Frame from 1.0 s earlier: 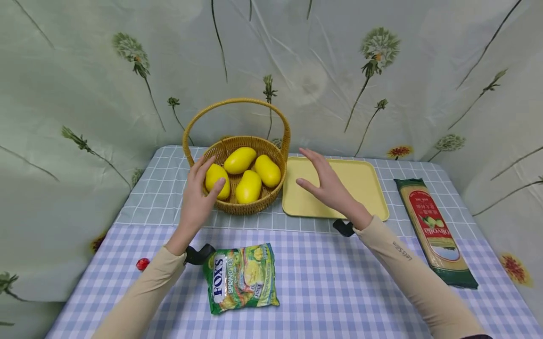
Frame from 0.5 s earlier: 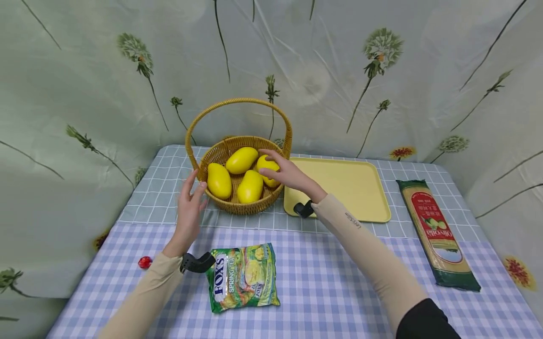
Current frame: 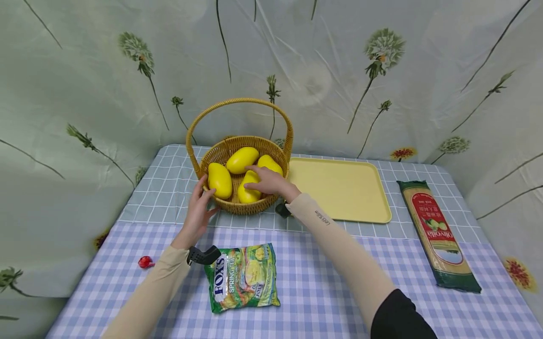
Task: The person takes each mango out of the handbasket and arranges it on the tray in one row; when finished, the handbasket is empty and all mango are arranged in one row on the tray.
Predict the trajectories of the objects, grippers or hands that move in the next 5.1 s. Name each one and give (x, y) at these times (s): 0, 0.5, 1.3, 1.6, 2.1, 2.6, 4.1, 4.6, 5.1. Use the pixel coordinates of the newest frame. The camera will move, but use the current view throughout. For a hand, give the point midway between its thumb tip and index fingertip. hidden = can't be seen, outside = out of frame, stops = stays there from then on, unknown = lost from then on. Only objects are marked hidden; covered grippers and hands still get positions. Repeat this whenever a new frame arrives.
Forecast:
yellow mango: (249, 187) (247, 186) (266, 173) (291, 175) (303, 183) stops
right hand: (241, 177) (238, 182) (259, 165) (283, 168) (296, 175) (293, 175) (251, 172) (248, 166) (261, 162)

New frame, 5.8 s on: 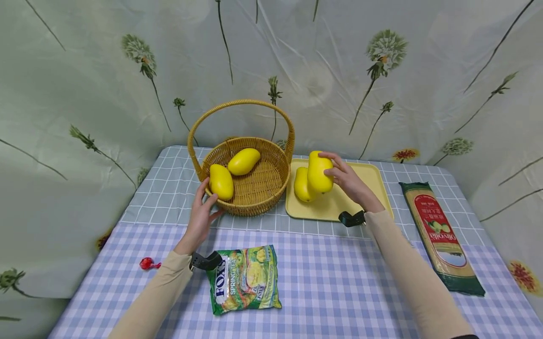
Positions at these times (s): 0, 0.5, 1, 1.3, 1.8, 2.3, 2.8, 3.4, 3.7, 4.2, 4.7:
yellow mango: (320, 172) (332, 182) (326, 187) stops
yellow mango: (221, 182) (221, 182) (221, 182) (221, 182) (221, 182) (221, 182) (221, 182) (221, 182) (222, 181) (242, 172) (287, 171)
right hand: (319, 164) (332, 171) (325, 177) (330, 172) (295, 162) (233, 167) (222, 172) (217, 178) (219, 175) (240, 168) (286, 168)

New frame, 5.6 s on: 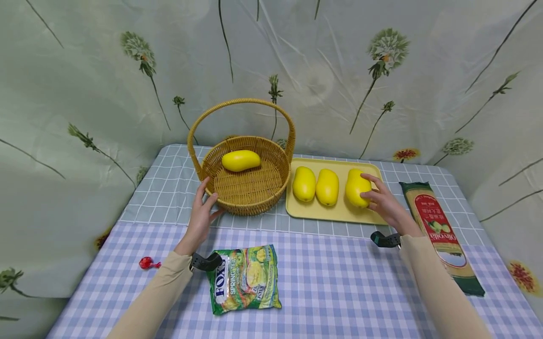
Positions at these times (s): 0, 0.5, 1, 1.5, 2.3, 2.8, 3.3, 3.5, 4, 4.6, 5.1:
yellow mango: (241, 161) (241, 161) (241, 161) (241, 161) (241, 161) (237, 161) (234, 163) (233, 165) (241, 167) (246, 168) (265, 169)
right hand: (358, 183) (351, 185) (358, 177) (313, 168) (245, 146) (240, 149) (236, 157) (235, 158) (235, 156) (242, 155) (258, 156)

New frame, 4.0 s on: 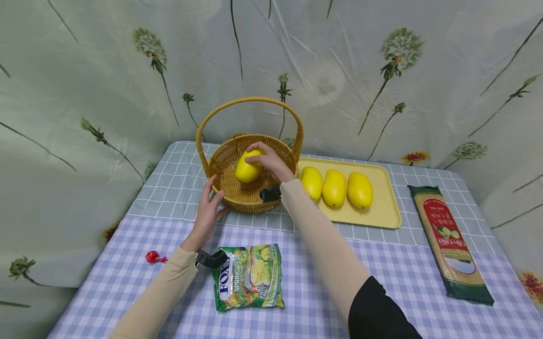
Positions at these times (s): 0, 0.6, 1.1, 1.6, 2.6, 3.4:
yellow mango: (249, 166) (254, 166) (272, 168) (308, 167) (377, 173) (387, 194)
right hand: (243, 154) (250, 153) (266, 155) (303, 155) (378, 159) (393, 182)

